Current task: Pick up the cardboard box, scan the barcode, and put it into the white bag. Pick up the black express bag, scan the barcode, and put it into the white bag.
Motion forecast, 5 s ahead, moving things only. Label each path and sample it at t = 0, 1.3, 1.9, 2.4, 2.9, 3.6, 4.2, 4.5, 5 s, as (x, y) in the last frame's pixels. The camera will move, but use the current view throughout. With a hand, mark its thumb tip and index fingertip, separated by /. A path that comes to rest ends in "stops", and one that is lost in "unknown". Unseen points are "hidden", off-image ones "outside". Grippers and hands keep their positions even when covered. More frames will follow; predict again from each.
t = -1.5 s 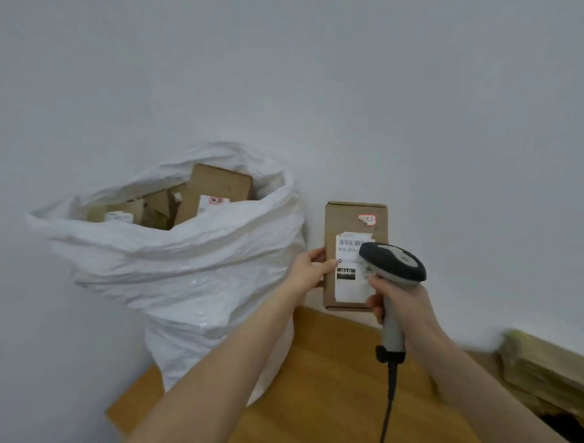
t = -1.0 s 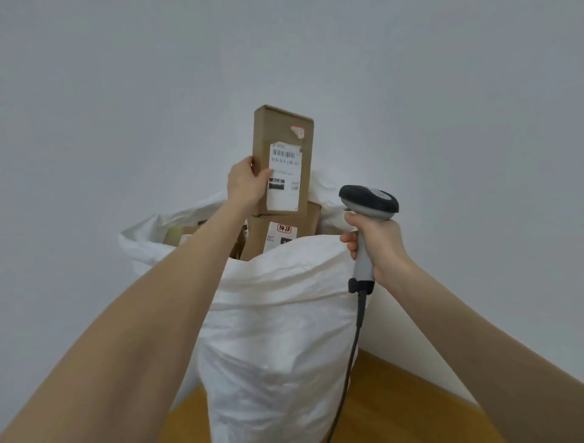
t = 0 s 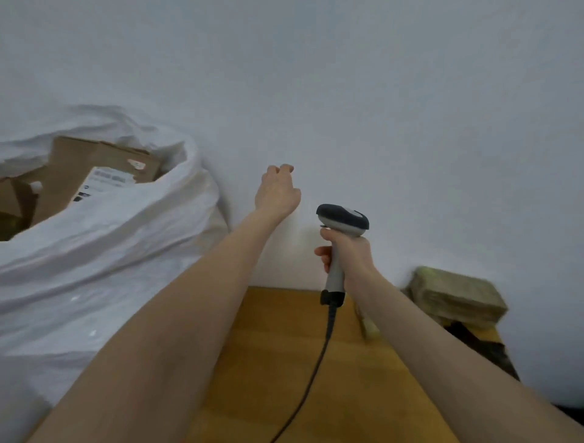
gray and black barcode scanner: (340, 236) (530, 364) (421, 303) (405, 312) (387, 353) (388, 356) (390, 355) (389, 358) (378, 338)
black plastic mailer with two labels: (479, 345) (441, 327) (375, 293) (341, 302) (336, 311) (336, 312) (334, 312) (334, 314) (326, 305)
left hand: (292, 187)/(287, 165) (418, 337)/(420, 342) (343, 280)/(343, 280) (322, 285)/(318, 282) (318, 291)/(315, 288) (317, 292)/(314, 289) (315, 292)/(311, 291) (314, 293)/(311, 292) (307, 284)/(304, 283)
right hand: (319, 235)/(321, 237) (503, 346)/(503, 355) (395, 308)/(403, 307) (380, 310)/(387, 309) (360, 352)/(361, 360) (360, 356)/(366, 371) (361, 348)/(363, 355) (360, 355)/(364, 368) (350, 333)/(352, 337)

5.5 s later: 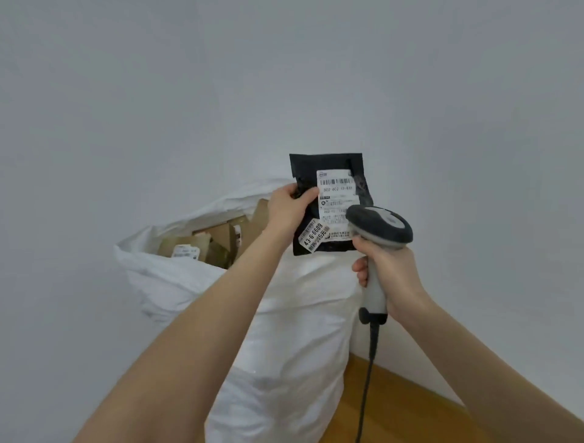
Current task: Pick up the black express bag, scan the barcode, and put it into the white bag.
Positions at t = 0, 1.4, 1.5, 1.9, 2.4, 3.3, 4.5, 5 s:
gray and black barcode scanner: (379, 248) outside outside outside outside outside (430, 276) (327, 235)
black plastic mailer with two labels: (330, 203) hidden hidden hidden hidden hidden (247, 251) (247, 251)
black bubble mailer: outside outside outside outside outside (527, 422) (390, 203) (244, 217)
left hand: (318, 191)/(317, 192) outside outside outside outside (480, 423)/(473, 415) (356, 223)/(355, 227) (225, 208)/(218, 215)
right hand: (350, 239)/(352, 250) outside outside outside outside outside (397, 263)/(398, 275) (306, 226)/(308, 238)

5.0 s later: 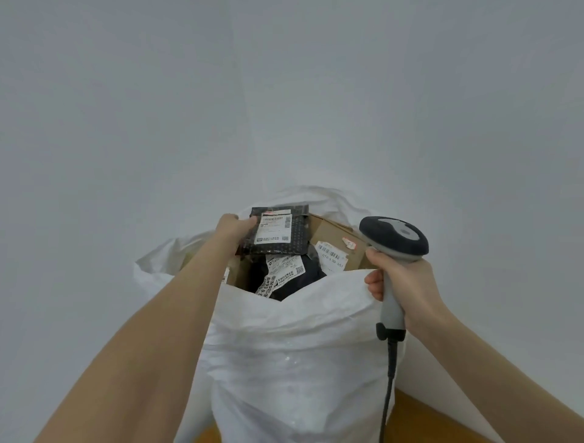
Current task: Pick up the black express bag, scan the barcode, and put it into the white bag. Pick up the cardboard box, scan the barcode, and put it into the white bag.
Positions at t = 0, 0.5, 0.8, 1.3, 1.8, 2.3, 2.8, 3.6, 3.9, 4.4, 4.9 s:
gray and black barcode scanner: (393, 260) (424, 273) (521, 312) outside outside outside outside outside outside outside outside
black bubble mailer: (276, 230) (283, 238) (288, 248) stops
left hand: (256, 220)/(248, 227) (292, 237)/(282, 240) (374, 207)/(358, 196) outside outside outside outside outside outside outside outside
right hand: (364, 248)/(366, 263) (395, 264)/(396, 276) (480, 296)/(481, 309) outside outside outside outside outside outside outside outside

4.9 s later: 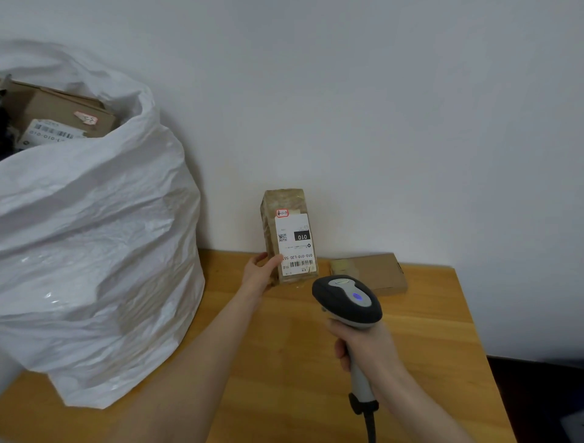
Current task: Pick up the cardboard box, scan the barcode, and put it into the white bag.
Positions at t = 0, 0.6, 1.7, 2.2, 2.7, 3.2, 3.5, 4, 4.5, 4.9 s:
gray and black barcode scanner: (350, 323) (329, 236) (152, 108) (138, 110) (270, 154) (414, 259) (418, 291) (416, 305) (404, 321) (415, 298)
thick tape-wrapped cardboard box: (289, 236) (273, 186) outside outside outside stops
left hand: (281, 256)/(268, 254) (260, 209)/(251, 207) outside outside (195, 99)/(171, 63) (362, 255)/(347, 224) (365, 307)/(355, 259) (367, 285)/(355, 273) (373, 307)/(359, 306) (351, 309)/(345, 282)
right hand: (324, 323)/(327, 334) (301, 232)/(305, 235) (123, 99)/(132, 116) (105, 101)/(118, 117) (241, 143)/(248, 153) (394, 247)/(394, 258) (401, 280)/(400, 288) (397, 293)/(398, 296) (385, 309)/(389, 313) (393, 289)/(395, 288)

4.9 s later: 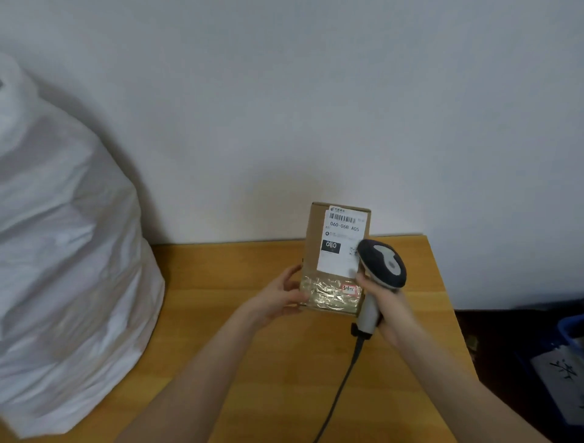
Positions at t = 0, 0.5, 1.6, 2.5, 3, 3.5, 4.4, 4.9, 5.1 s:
gray and black barcode scanner: (378, 281) (310, 280) (277, 310) (377, 355) (452, 420) (541, 421) outside (576, 394) (489, 362)
flat cardboard box with taped end: (335, 258) (272, 250) (273, 261) (314, 276) (346, 291) (364, 290) (377, 297) (356, 286) (316, 265)
left hand: (312, 299)/(306, 269) (232, 284)/(228, 272) (233, 294)/(232, 280) (294, 321)/(290, 307) (339, 350)/(332, 331) (379, 349)/(373, 332) (415, 354)/(401, 338) (394, 354)/(378, 334) (339, 340)/(321, 318)
right hand: (352, 276)/(358, 271) (283, 277)/(291, 273) (246, 306)/(250, 320) (338, 350)/(346, 375) (406, 404)/(410, 422) (493, 412)/(491, 424) (565, 416)/outside (532, 391)/(528, 392) (447, 365)/(443, 365)

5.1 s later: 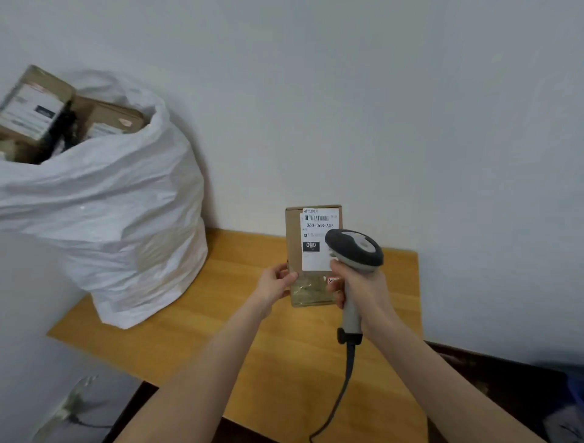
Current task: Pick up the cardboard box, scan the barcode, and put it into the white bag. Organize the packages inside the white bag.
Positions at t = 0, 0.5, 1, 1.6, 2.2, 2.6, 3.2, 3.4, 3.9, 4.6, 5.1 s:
gray and black barcode scanner: (353, 270) (138, 166) (104, 97) (165, 113) (122, 72) (153, 100) (142, 105) (120, 93) (94, 73) (94, 68) (83, 41)
flat cardboard box with taped end: (315, 256) (164, 140) (81, 66) (178, 142) (157, 125) (147, 127) stops
large white woven sack: (119, 206) (119, 206) (119, 206) (119, 206) (119, 206) (119, 206) (127, 207) (131, 205) (136, 192) (136, 190) (128, 181)
left hand: (296, 275)/(291, 266) (70, 158)/(81, 160) outside (103, 133)/(122, 115) (90, 135)/(107, 128) (69, 91)/(91, 103) outside outside outside outside outside
right hand: (328, 265)/(330, 269) (113, 159)/(118, 166) (84, 94)/(91, 98) (147, 108)/(162, 114) (111, 79)/(112, 72) (133, 94)/(145, 99) (128, 114)/(135, 111) (112, 105)/(115, 101) (89, 87)/(90, 79) (88, 83)/(94, 75) (78, 60)/(84, 51)

